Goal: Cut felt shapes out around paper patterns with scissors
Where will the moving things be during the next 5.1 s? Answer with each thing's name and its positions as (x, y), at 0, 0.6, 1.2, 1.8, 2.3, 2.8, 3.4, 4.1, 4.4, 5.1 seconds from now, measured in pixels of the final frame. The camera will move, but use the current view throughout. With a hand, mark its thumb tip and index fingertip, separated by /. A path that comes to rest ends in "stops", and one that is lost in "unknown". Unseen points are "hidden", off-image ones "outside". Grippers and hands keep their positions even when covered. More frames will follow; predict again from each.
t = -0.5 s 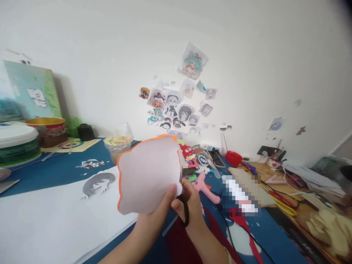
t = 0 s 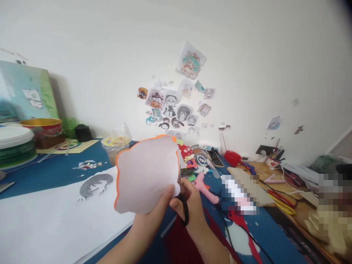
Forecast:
orange felt with white paper pattern: (148, 175) (149, 175) (152, 173) (152, 173) (155, 175) (155, 175) (156, 175) (158, 171) (158, 172) (159, 167)
black-handled scissors: (181, 195) (183, 192) (186, 190) (185, 190) (188, 190) (187, 190) (189, 188) (191, 185) stops
right hand: (172, 204)/(171, 188) (171, 200)/(173, 188) (173, 195)/(175, 185) (173, 194)/(174, 186) (174, 192)/(176, 186) (174, 190)/(177, 185) (173, 189)/(180, 183) (175, 189)/(183, 180) (174, 189)/(183, 182) (177, 186)/(185, 180)

